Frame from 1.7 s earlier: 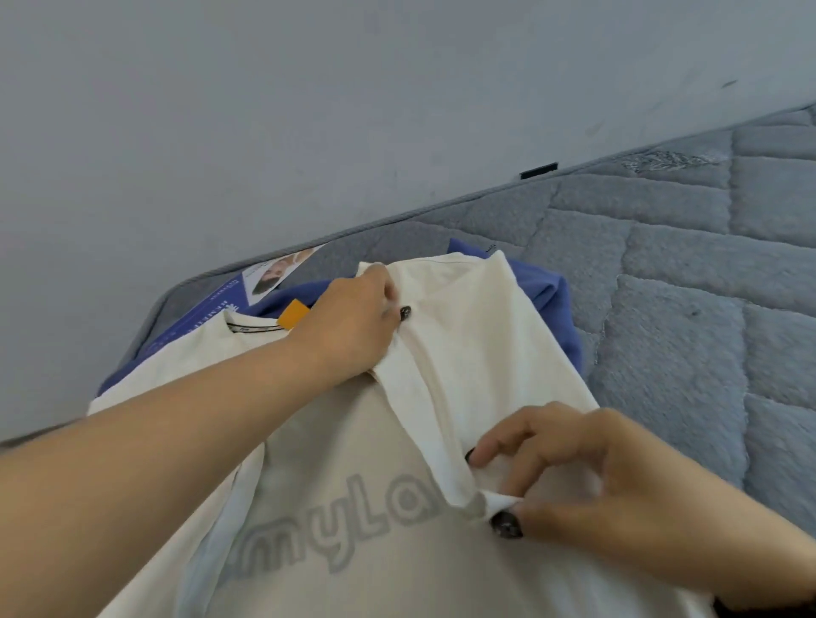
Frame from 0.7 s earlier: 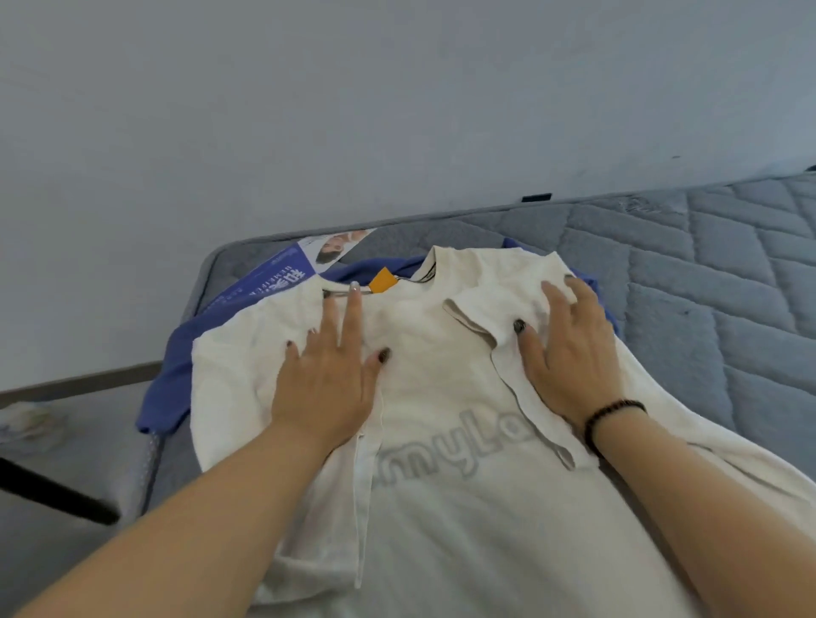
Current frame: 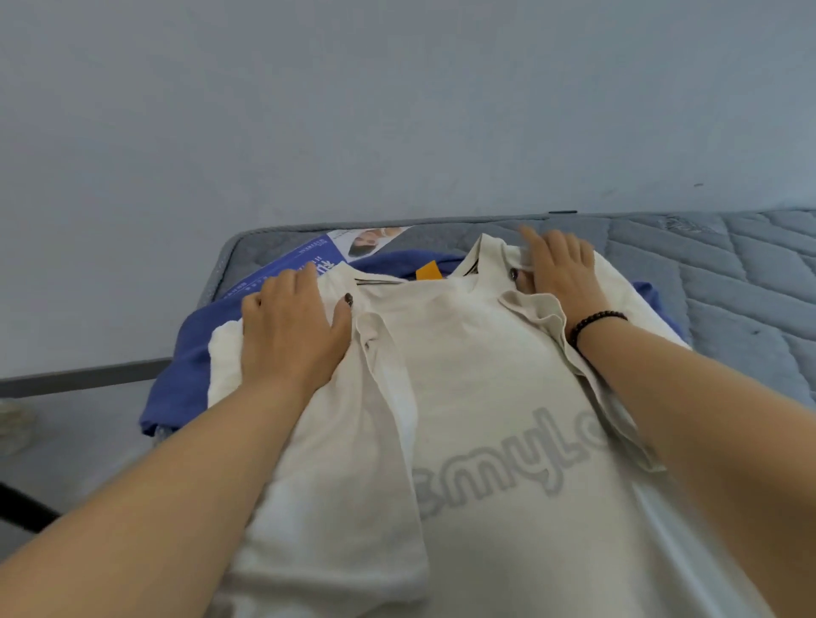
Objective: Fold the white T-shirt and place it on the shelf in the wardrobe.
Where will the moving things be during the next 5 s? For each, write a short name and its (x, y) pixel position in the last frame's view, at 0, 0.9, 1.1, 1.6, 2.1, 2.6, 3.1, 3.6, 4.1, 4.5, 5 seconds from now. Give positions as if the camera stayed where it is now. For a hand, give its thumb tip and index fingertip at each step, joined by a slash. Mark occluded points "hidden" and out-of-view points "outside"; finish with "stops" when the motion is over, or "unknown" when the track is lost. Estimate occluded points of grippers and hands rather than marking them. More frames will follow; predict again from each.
white T-shirt: (465, 446) outside outside hidden hidden hidden hidden hidden hidden hidden hidden
left hand: (339, 296)/(311, 278) (386, 509)/(366, 499) outside unknown
right hand: (515, 271)/(521, 241) (713, 435)/(688, 425) outside/(762, 590) unknown

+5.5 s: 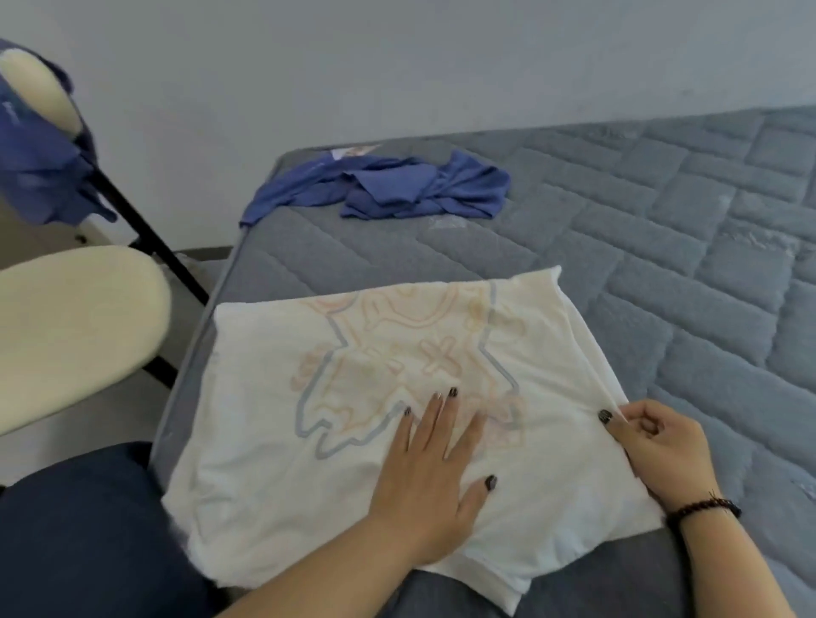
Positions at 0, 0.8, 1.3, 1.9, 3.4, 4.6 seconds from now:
white T-shirt: (395, 408) (315, 437) (310, 436) (348, 414) (363, 414) (302, 462)
left hand: (487, 474)/(475, 409) (213, 469)/(191, 445) (197, 479)/(175, 501) (208, 501)/(198, 520) (235, 313)/(246, 323) (268, 253)/(257, 255)
right hand: (602, 417)/(611, 428) (222, 321)/(177, 324) (217, 328)/(228, 320) (208, 399)/(251, 357) (161, 566)/(242, 470) (404, 485)/(385, 463)

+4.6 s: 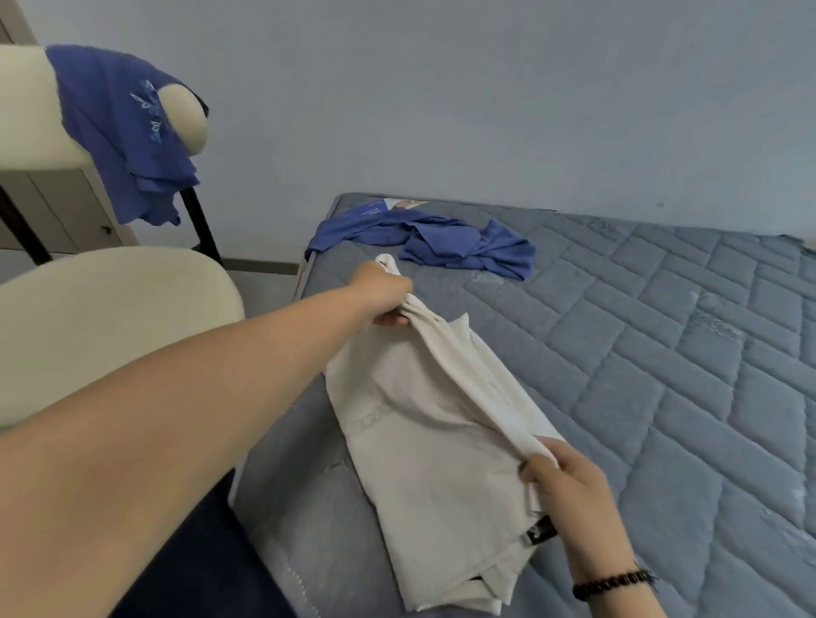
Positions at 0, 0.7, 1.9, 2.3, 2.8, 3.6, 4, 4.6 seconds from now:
white T-shirt: (433, 446) (467, 443) (439, 444) (401, 504) (405, 413) (404, 411) (398, 415) (397, 405)
left hand: (405, 288)/(399, 288) (418, 415)/(409, 376) (382, 530)/(421, 505) (305, 526)/(312, 527) (318, 338)/(325, 352) (320, 395)/(320, 406) (319, 393)/(315, 404) (378, 421)/(372, 385)
right hand: (520, 466)/(507, 449) (617, 466)/(624, 435) (533, 492)/(549, 480) (492, 577)/(484, 531) (483, 393)/(501, 411) (485, 373)/(489, 390) (472, 402)/(483, 408) (396, 407)/(405, 374)

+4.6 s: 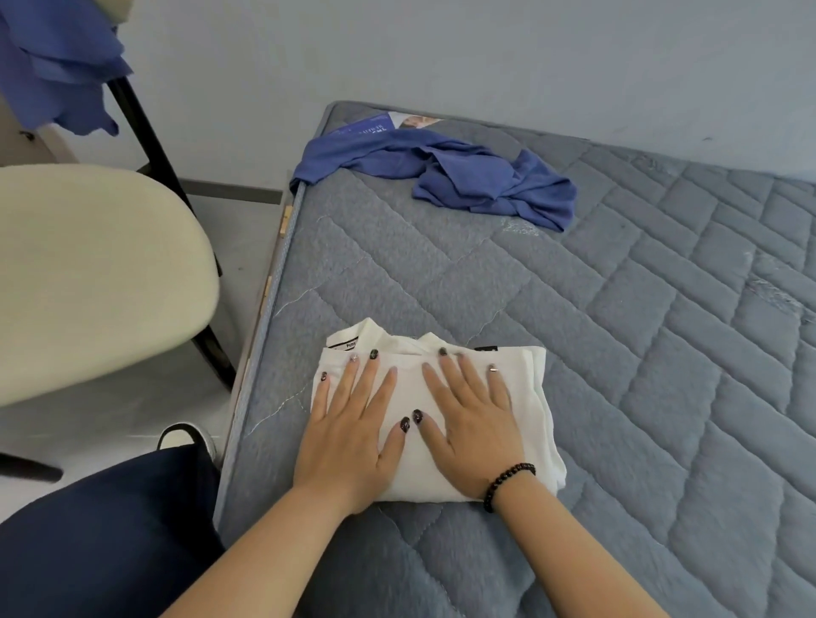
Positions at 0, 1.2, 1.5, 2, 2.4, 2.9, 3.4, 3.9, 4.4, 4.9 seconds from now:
white T-shirt: (421, 401) (424, 428) (338, 436) (105, 374) outside hidden hidden hidden hidden hidden
left hand: (397, 422)/(386, 372) (329, 401)/(328, 393) (191, 433)/(196, 409) outside outside unknown
right hand: (423, 410)/(430, 360) (494, 428)/(488, 407) (429, 423)/(426, 390) (166, 325)/(166, 300) outside unknown

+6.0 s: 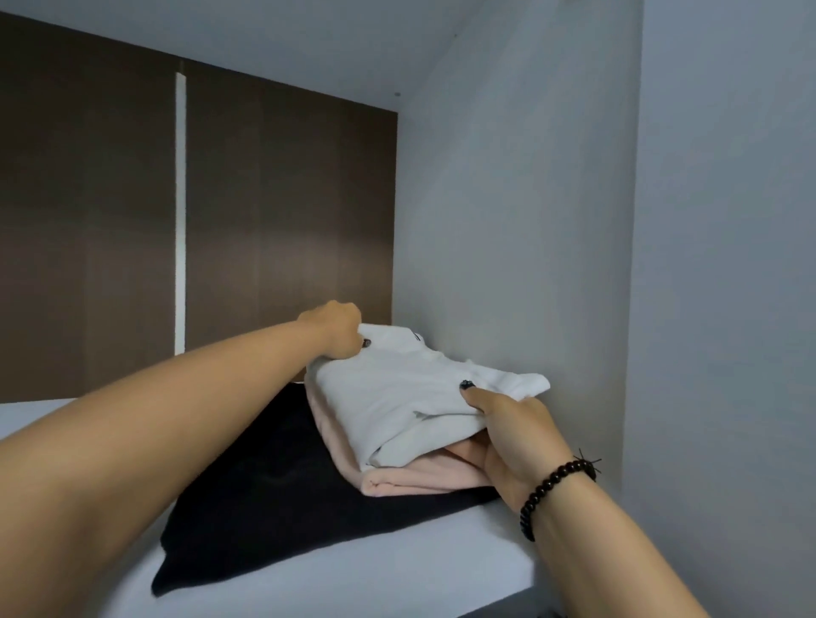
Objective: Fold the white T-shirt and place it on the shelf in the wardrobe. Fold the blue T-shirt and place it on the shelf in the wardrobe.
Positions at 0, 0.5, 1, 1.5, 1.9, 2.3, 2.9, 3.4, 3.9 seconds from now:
white T-shirt: (408, 392) (410, 392) (401, 387) (420, 378) (414, 361) (414, 361) (414, 361) hidden hidden
left hand: (366, 341)/(347, 344) (342, 329)/(342, 314) (365, 372)/(365, 362) (350, 391)/(351, 350) outside unknown
right hand: (455, 394)/(449, 380) (519, 389)/(545, 364) (409, 429)/(412, 389) (464, 419)/(472, 374) unknown

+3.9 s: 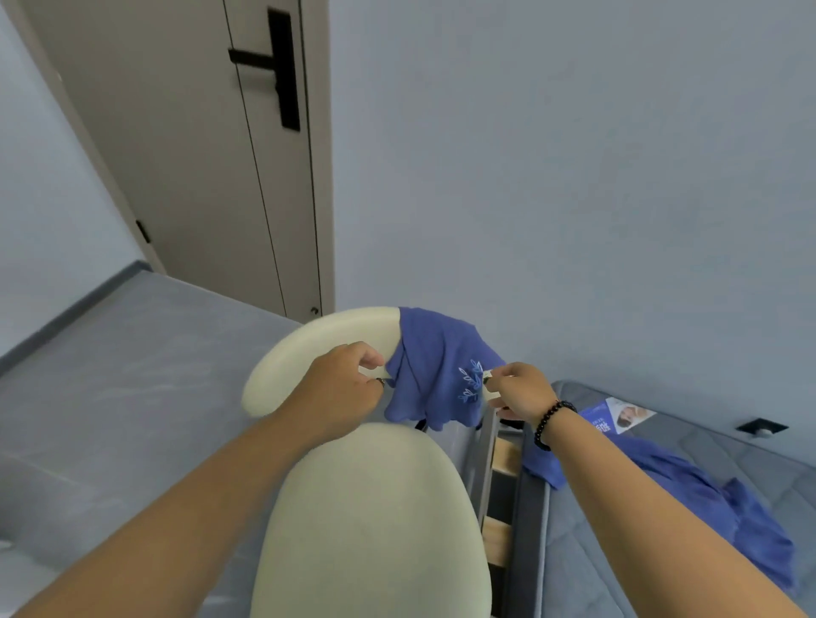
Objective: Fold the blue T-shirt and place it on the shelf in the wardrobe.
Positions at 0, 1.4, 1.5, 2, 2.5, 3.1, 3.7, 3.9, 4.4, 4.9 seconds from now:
blue T-shirt with floral print: (440, 367) outside outside outside outside outside outside outside outside outside
left hand: (369, 376)/(383, 357) outside outside outside outside outside outside outside outside outside
right hand: (492, 387)/(493, 392) outside outside outside outside outside outside outside outside outside

